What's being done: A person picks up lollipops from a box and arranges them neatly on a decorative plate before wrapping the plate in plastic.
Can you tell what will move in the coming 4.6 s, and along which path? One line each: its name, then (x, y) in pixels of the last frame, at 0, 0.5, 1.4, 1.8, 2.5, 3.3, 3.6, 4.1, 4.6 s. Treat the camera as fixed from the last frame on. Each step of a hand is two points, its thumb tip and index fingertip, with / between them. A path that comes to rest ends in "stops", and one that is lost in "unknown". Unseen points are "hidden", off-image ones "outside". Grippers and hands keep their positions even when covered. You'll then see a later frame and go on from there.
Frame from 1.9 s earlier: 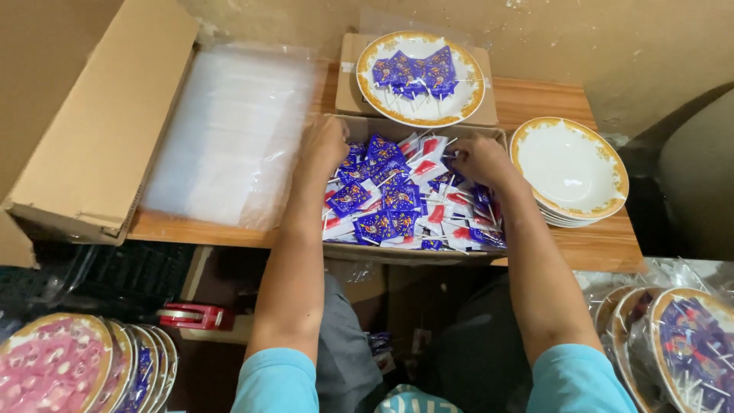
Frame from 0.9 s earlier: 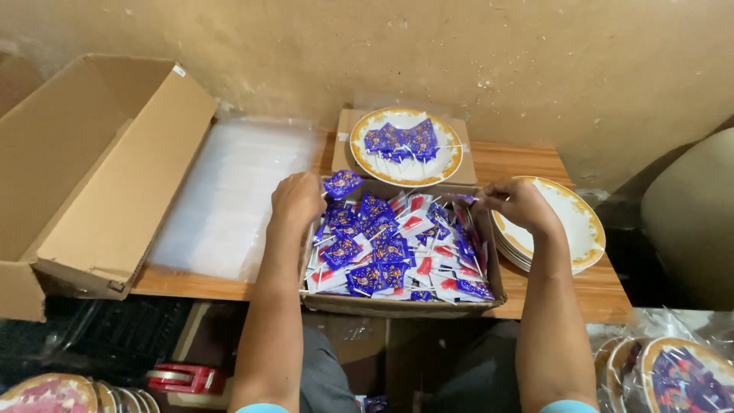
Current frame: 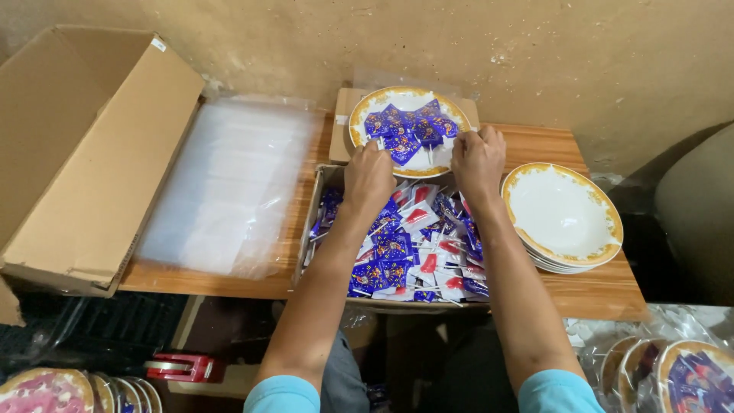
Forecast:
purple-wrapped lollipop: (401, 147) (403, 133) (404, 132) (404, 132) (404, 132) hidden hidden hidden hidden
purple-wrapped lollipop: hidden hidden hidden hidden (378, 202) (363, 189) (387, 157) (394, 139) (402, 130)
purple-wrapped lollipop: hidden hidden hidden hidden (457, 187) (453, 146) (449, 139) (451, 128) (437, 130)
left hand: (383, 174)/(383, 165) (397, 150)/(390, 151) (363, 195)/(366, 184) (363, 185)/(372, 181) (365, 205)/(365, 195) (343, 208)/(344, 210) (367, 181)/(365, 186) (382, 166)/(380, 161) (388, 152)/(394, 143)
right hand: (459, 144)/(460, 142) (434, 152)/(438, 151) (454, 192)/(447, 187) (447, 204)/(449, 199) (493, 196)/(496, 187) (475, 166)/(478, 163) (469, 159)/(472, 159) (466, 148)/(469, 148) (433, 151)/(432, 149)

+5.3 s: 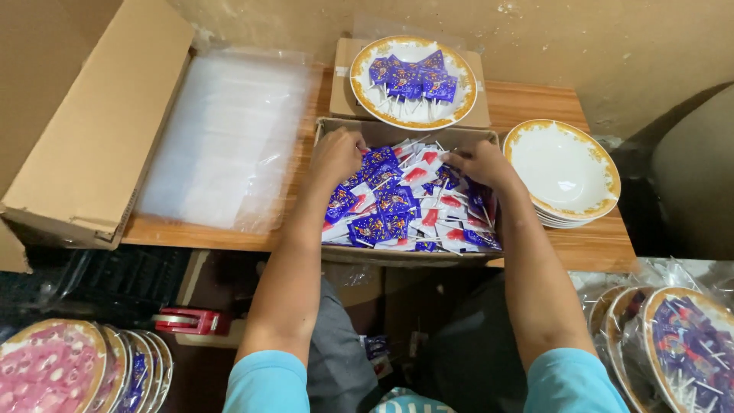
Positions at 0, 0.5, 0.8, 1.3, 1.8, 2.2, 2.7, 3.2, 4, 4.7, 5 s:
purple-wrapped lollipop: hidden (451, 150) (448, 161) (440, 171) (440, 172) (453, 161) (444, 119) (439, 98) (444, 80) (439, 88) (439, 90)
purple-wrapped lollipop: hidden hidden hidden hidden hidden hidden (358, 153) (355, 143) (388, 75) stops
left hand: (357, 152)/(362, 153) (381, 175)/(374, 175) (387, 171)/(381, 165) (362, 159)/(374, 164) (372, 179)/(375, 174) (359, 169)/(364, 166) (348, 160)/(347, 160) (335, 162)/(339, 157) (391, 109)/(393, 105) (352, 98)/(350, 93) (362, 143)/(360, 143)
right hand: (445, 156)/(451, 159) (465, 140)/(465, 145) (461, 147)/(474, 152) (455, 193)/(459, 186) (462, 196)/(464, 185) (476, 174)/(474, 167) (465, 149)/(465, 141) (455, 118)/(459, 116) (459, 99)/(463, 99) (469, 86)/(457, 101) (446, 129)/(453, 146)

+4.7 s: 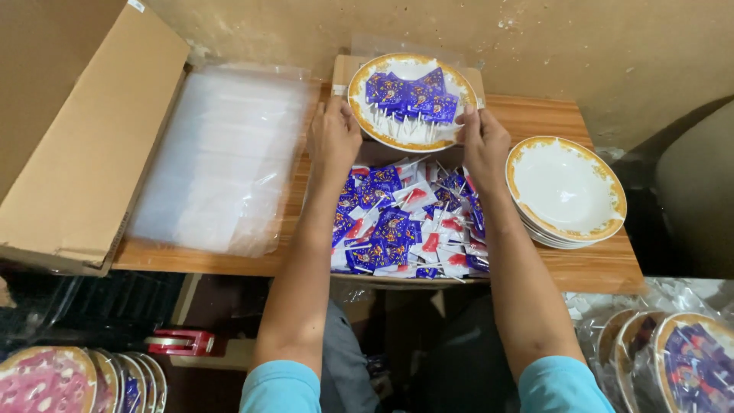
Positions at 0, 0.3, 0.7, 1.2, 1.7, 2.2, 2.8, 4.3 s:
purple-wrapped lollipop: hidden hidden hidden (379, 184) (397, 159) (398, 128) (409, 126) hidden
purple-wrapped lollipop: hidden hidden hidden (449, 181) (466, 154) (445, 127) (445, 107) hidden
left hand: (350, 119)/(348, 114) (361, 164)/(358, 165) (381, 203)/(386, 196) (354, 188)/(355, 185) (367, 179)/(369, 177) (389, 154)/(388, 149) (397, 149)/(399, 147) (361, 190)/(364, 189)
right hand: (471, 108)/(458, 123) (448, 151)/(454, 168) (438, 195)/(439, 188) (460, 192)/(463, 189) (508, 162)/(515, 154) (468, 151)/(469, 144) (462, 128)/(464, 124) (445, 191)/(443, 187)

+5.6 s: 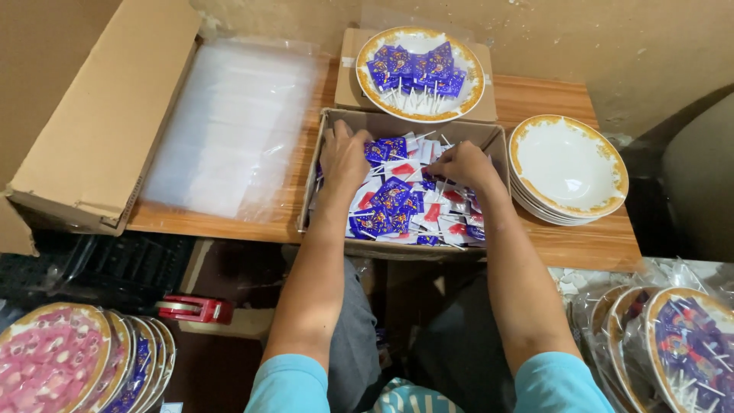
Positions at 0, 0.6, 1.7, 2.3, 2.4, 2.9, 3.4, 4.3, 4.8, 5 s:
purple-wrapped lollipop: hidden hidden hidden (383, 100) (385, 101) (407, 77) (402, 57) hidden hidden hidden
purple-wrapped lollipop: hidden hidden (468, 152) (448, 95) (453, 92) (451, 70) (438, 61) hidden hidden hidden
left hand: (357, 154)/(367, 143) (389, 158)/(398, 140) (350, 175)/(356, 174) (359, 133)/(364, 131) (363, 131)/(365, 131) (401, 117)/(402, 101) (407, 80)/(408, 72) (367, 122)/(368, 119) (352, 147)/(358, 147) (342, 163)/(351, 160)
right hand: (425, 172)/(435, 173) (475, 166)/(483, 171) (477, 165)/(476, 159) (466, 117)/(467, 117) (468, 112)/(470, 112) (470, 84)/(470, 85) (442, 80)/(444, 79) (411, 79)/(415, 61) (449, 151)/(448, 145) (445, 159)/(445, 151)

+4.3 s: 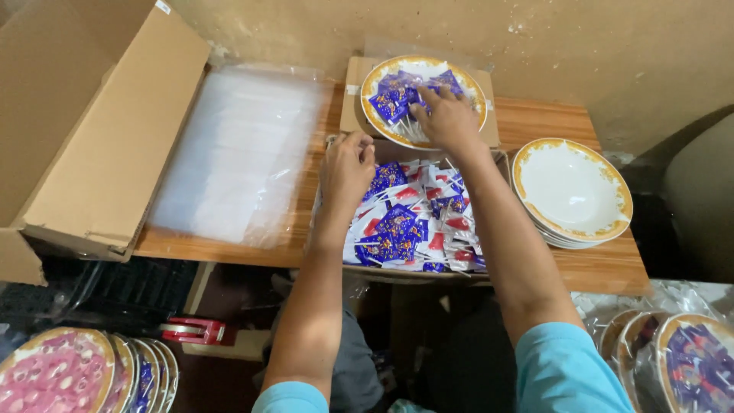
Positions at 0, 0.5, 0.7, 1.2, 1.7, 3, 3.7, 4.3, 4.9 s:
purple-wrapped lollipop: hidden hidden hidden (444, 171) (445, 185) (453, 105) (448, 94) stops
purple-wrapped lollipop: hidden hidden hidden hidden hidden (397, 107) (397, 96) stops
left hand: (372, 150)/(372, 146) (356, 172)/(362, 172) (346, 187)/(355, 184) (358, 179)/(360, 170) (353, 175)/(355, 173) (389, 133)/(388, 131) (379, 110)/(386, 100) (363, 181)/(366, 184) (355, 200)/(355, 196)
right hand: (414, 107)/(418, 88) (452, 175)/(451, 169) (448, 182)/(448, 174) (472, 152)/(470, 146) (479, 187)/(478, 184) (474, 125)/(474, 122) (468, 126)/(459, 120) (440, 167)/(437, 167) (448, 169)/(451, 167)

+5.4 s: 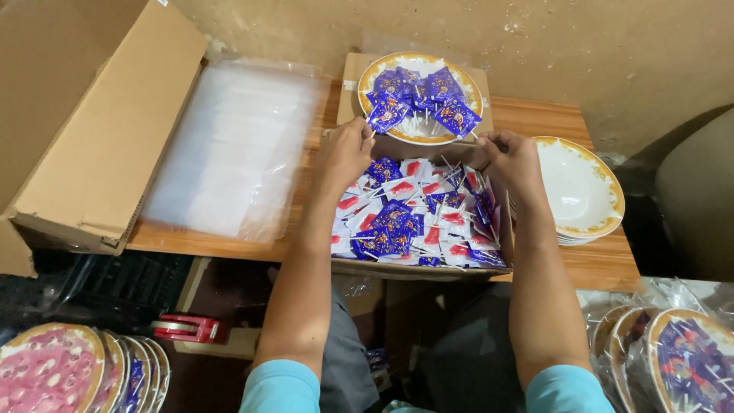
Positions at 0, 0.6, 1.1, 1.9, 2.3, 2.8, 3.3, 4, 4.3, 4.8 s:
purple-wrapped lollipop: (388, 115) (404, 115) (395, 96) (393, 89) (393, 89) hidden hidden hidden hidden hidden
purple-wrapped lollipop: (456, 117) (461, 102) (447, 95) (443, 90) (443, 90) hidden hidden hidden hidden hidden
purple-wrapped lollipop: hidden hidden hidden hidden hidden hidden (432, 186) (441, 160) (461, 122) (463, 102)
purple-wrapped lollipop: hidden hidden hidden hidden hidden hidden hidden hidden (375, 145) (416, 114)
left hand: (373, 142)/(371, 141) (392, 133)/(392, 135) (394, 120)/(393, 117) (361, 122)/(363, 121) (359, 163)/(362, 157) (377, 161)/(379, 160) (369, 159)/(370, 157) (346, 206)/(345, 201) (352, 172)/(353, 170) (404, 137)/(404, 137)
right hand: (476, 143)/(478, 139) (479, 123)/(479, 121) (458, 117)/(459, 113) (481, 135)/(471, 138) (449, 163)/(455, 161) (451, 163)/(454, 155) (452, 181)/(452, 174) (460, 181)/(462, 170) (475, 150)/(477, 146) (471, 123)/(471, 122)

